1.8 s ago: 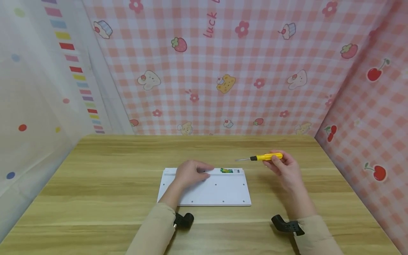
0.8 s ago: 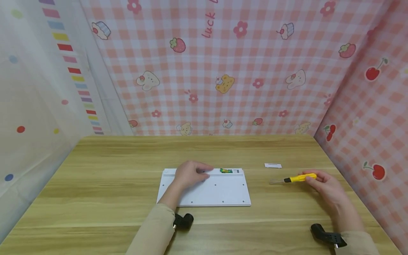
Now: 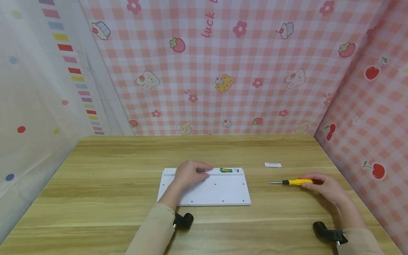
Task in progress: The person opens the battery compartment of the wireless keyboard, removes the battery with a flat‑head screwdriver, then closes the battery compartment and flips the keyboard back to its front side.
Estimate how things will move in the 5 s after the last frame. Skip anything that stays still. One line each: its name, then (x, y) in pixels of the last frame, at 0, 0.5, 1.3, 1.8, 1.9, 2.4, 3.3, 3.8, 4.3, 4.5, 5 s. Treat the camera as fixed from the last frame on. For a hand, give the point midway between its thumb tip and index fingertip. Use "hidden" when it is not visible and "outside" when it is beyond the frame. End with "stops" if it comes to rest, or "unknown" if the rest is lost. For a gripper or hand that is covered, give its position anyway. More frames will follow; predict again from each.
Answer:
green battery: (226, 170) (226, 170) (226, 170) (226, 170) (226, 170) (225, 170) (223, 170) (224, 167) (237, 155) stops
right hand: (296, 178) (294, 179) (276, 167) (223, 165) (219, 166) (217, 167) (221, 163) (224, 159) (237, 153) stops

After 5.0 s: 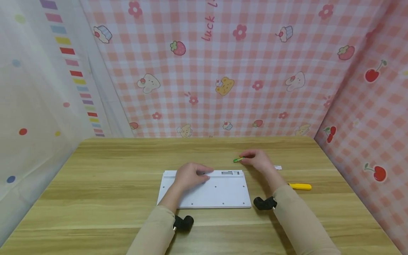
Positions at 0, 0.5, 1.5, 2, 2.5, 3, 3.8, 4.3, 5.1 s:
right hand: (238, 157) (238, 159) (238, 159) (239, 157) (254, 156) (264, 162) (268, 164) stops

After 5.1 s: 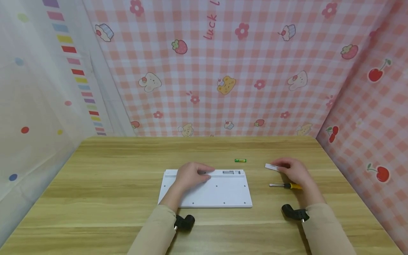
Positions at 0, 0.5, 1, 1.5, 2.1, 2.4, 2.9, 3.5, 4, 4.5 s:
white battery cover: (273, 167) (250, 166) (234, 169) (230, 172) (230, 172) (229, 172) (228, 172) (228, 172) (229, 172) hidden
left hand: (211, 171) (211, 171) (211, 171) (211, 171) (211, 171) (211, 171) (211, 171) (211, 171) (218, 173) (233, 183)
right hand: (270, 163) (250, 163) (234, 165) (230, 168) (230, 168) (229, 169) (228, 172) (228, 174) (235, 170) (244, 172)

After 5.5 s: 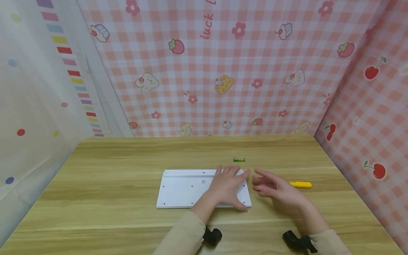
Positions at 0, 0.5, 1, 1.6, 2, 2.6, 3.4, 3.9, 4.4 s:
white wireless keyboard: (204, 188) (206, 178) (210, 168) (211, 157) (214, 152) (217, 149) (219, 148) (217, 152) (218, 160)
left hand: (246, 187) (249, 171) (242, 154) (230, 138) (217, 129) (200, 122) (189, 126) (179, 138) (175, 152)
right hand: (254, 176) (255, 172) (247, 169) (238, 168) (237, 166) (238, 167) (246, 163) (252, 159) (257, 158)

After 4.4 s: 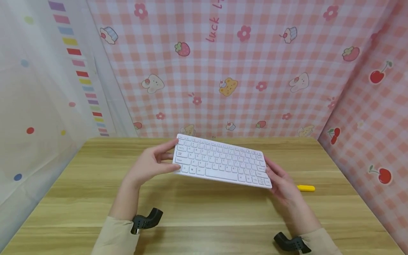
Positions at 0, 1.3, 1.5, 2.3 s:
white wireless keyboard: (222, 161) (212, 187) (212, 187) hidden
left hand: (179, 153) (171, 183) (172, 183) unknown
right hand: (260, 160) (249, 180) (249, 181) unknown

